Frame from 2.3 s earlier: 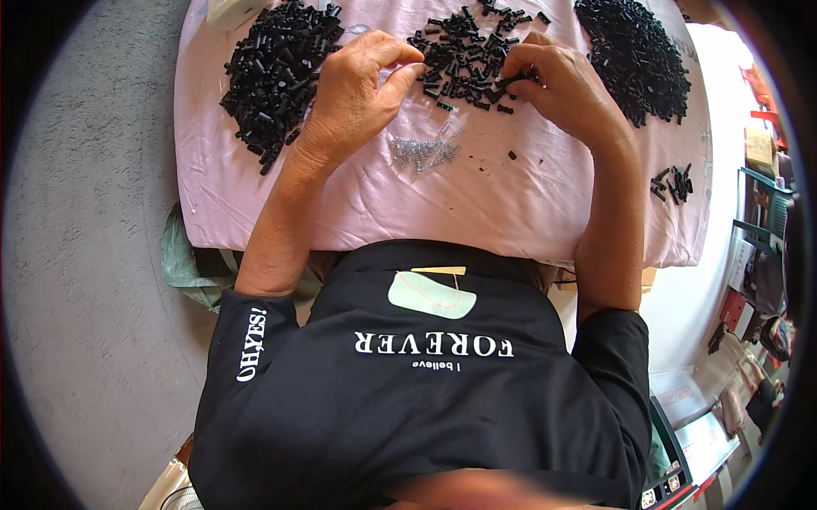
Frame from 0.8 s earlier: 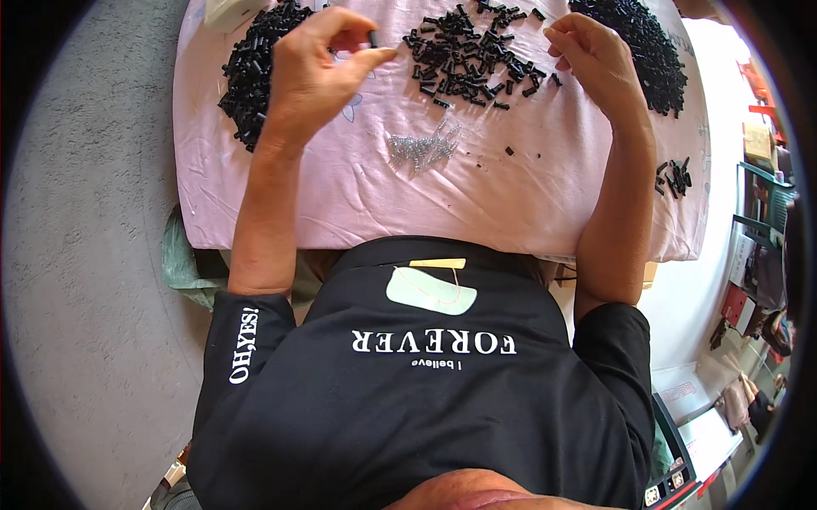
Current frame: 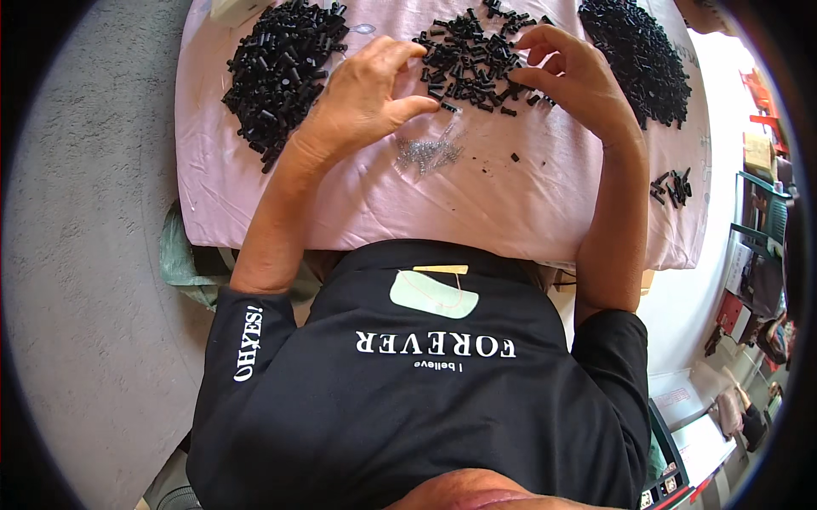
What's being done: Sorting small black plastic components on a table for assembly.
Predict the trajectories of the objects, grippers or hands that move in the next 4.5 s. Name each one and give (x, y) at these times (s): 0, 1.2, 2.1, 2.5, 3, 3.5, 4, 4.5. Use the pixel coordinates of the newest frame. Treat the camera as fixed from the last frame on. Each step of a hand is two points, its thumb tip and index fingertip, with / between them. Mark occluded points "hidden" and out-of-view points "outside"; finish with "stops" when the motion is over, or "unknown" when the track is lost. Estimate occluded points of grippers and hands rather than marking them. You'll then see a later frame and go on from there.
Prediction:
small heap of black plastic parts: (475, 59) (494, 44) (494, 48) (504, 48) (499, 50) (506, 50) (507, 51) (495, 54)
left hand: (429, 98)/(423, 51) (485, 74)/(485, 11) (464, 20)/(482, 19) (484, 46)/(486, 32) (467, 37)/(467, 28) (496, 51)/(491, 32) (488, 50)/(485, 34) (467, 43)/(464, 28)
right hand: (517, 72)/(521, 47) (517, 59)/(518, 29) (531, 39)/(527, 26) (537, 43)/(527, 32) (540, 43)/(527, 30) (546, 42)/(526, 28) (541, 42)/(526, 28) (519, 41)/(513, 27)

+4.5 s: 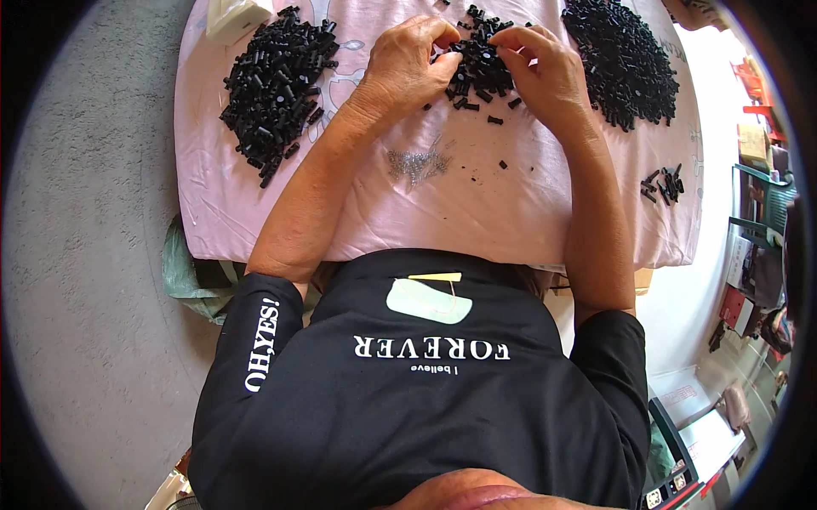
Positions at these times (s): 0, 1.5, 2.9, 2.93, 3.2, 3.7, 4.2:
small heap of black plastic parts: (480, 64) (480, 49) (493, 47) (489, 48) (469, 58) stops
left hand: (453, 54)/(451, 39) (456, 55)/(458, 37) (478, 51)/(488, 22) (474, 46)/(486, 22) (454, 16)/(468, 14) (485, 10)/(494, 5) (497, 29)/(498, 22)
right hand: (504, 49)/(498, 36) (503, 46)/(504, 39) (532, 33)/(524, 31) (535, 32)/(526, 30) (545, 34)/(538, 29) (541, 29)/(528, 27) (532, 28)/(523, 22)

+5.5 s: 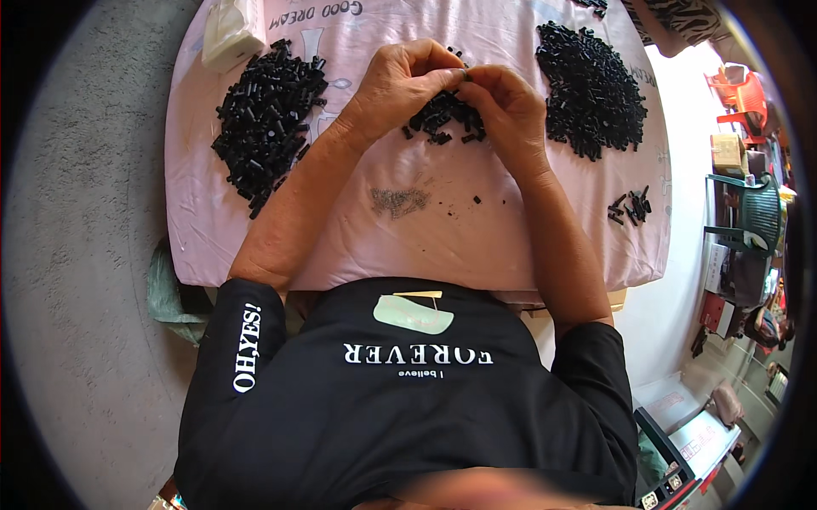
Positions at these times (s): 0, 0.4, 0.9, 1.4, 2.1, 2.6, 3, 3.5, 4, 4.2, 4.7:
short black plastic insert: (465, 73) (466, 71) (472, 69) (480, 65) (471, 70) (463, 77) (440, 98) (435, 109) (447, 100) (475, 74) (470, 74)
left hand: (455, 72)/(460, 69) (406, 107)/(411, 103) (414, 132)/(425, 120) (427, 140)/(433, 134) (415, 168)/(416, 162) (408, 158)/(408, 153) (409, 123)/(409, 118) (416, 118)/(414, 111) (427, 113)/(423, 104) (432, 120)/(434, 112) (440, 128)/(443, 122)
right hand: (461, 86)/(463, 76) (464, 81)/(463, 71) (479, 76)/(474, 66) (488, 71)/(483, 60) (481, 76)/(474, 66) (471, 82)/(464, 72) (450, 99)/(441, 89) (443, 110)/(431, 104) (460, 98)/(444, 91) (488, 77)/(475, 70) (483, 77)/(471, 69)

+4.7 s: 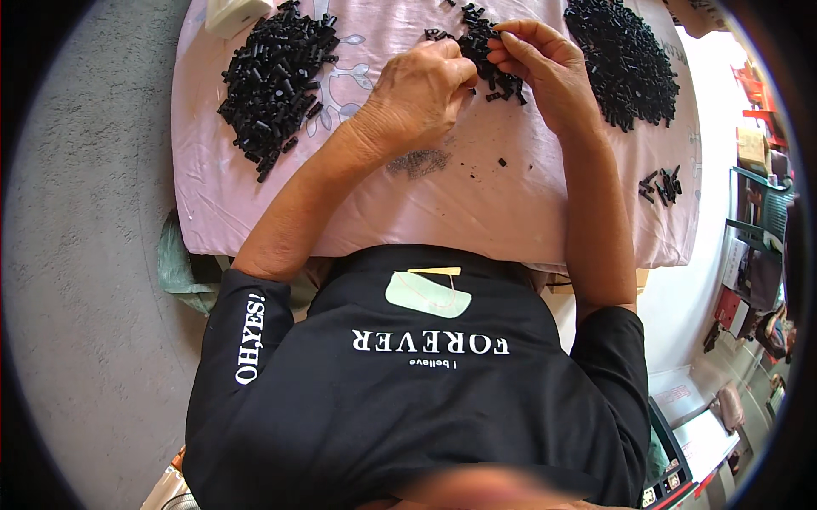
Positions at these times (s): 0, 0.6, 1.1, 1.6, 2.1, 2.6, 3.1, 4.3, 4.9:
short black plastic insert: (495, 33) (490, 39) (478, 48) (465, 57) (461, 58) (459, 60) (459, 63) (464, 77) (464, 81)
black plastic tube: hidden hidden (448, 64) (451, 60) (447, 60) (449, 64) (451, 69) (461, 82) (461, 86)
left hand: (463, 86)/(467, 81) (453, 109)/(467, 99) (444, 73)/(450, 56) (448, 69)/(450, 56) (446, 71)/(444, 62) (440, 73)/(441, 62) (448, 79)/(446, 68) (468, 99)/(472, 68) (468, 101)/(470, 73)
right hand: (509, 36)/(496, 29) (503, 41)/(491, 33) (491, 48)/(478, 41) (478, 55)/(461, 49) (473, 56)/(459, 52) (469, 58)/(455, 55) (469, 57)/(452, 56) (469, 71)/(456, 49) (467, 73)/(456, 49)

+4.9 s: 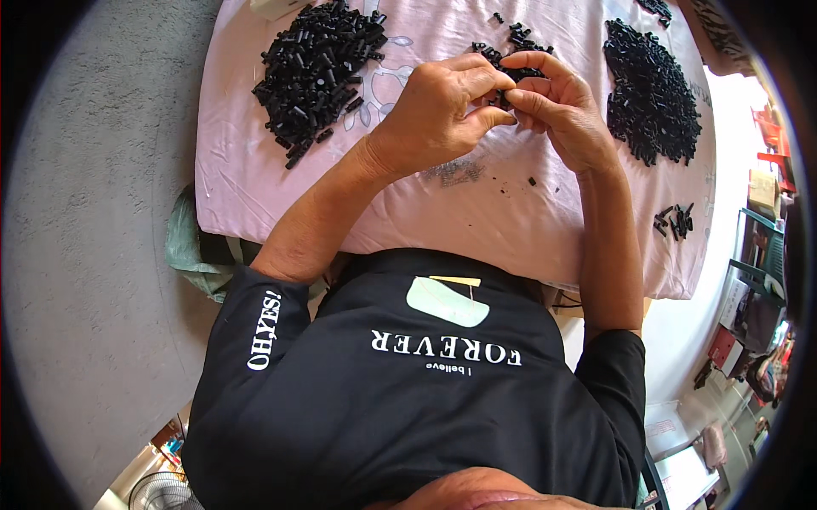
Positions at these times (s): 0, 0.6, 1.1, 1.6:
black plastic tube: (502, 102) (498, 100) (360, 48) (378, 44)
left hand: (507, 118)/(513, 91) (502, 115)/(508, 91) (366, 58)/(361, 37) (377, 52)/(377, 38)
right hand: (509, 91)/(500, 65) (507, 95)/(497, 66) (549, 67)/(544, 61) (517, 95)/(512, 86)

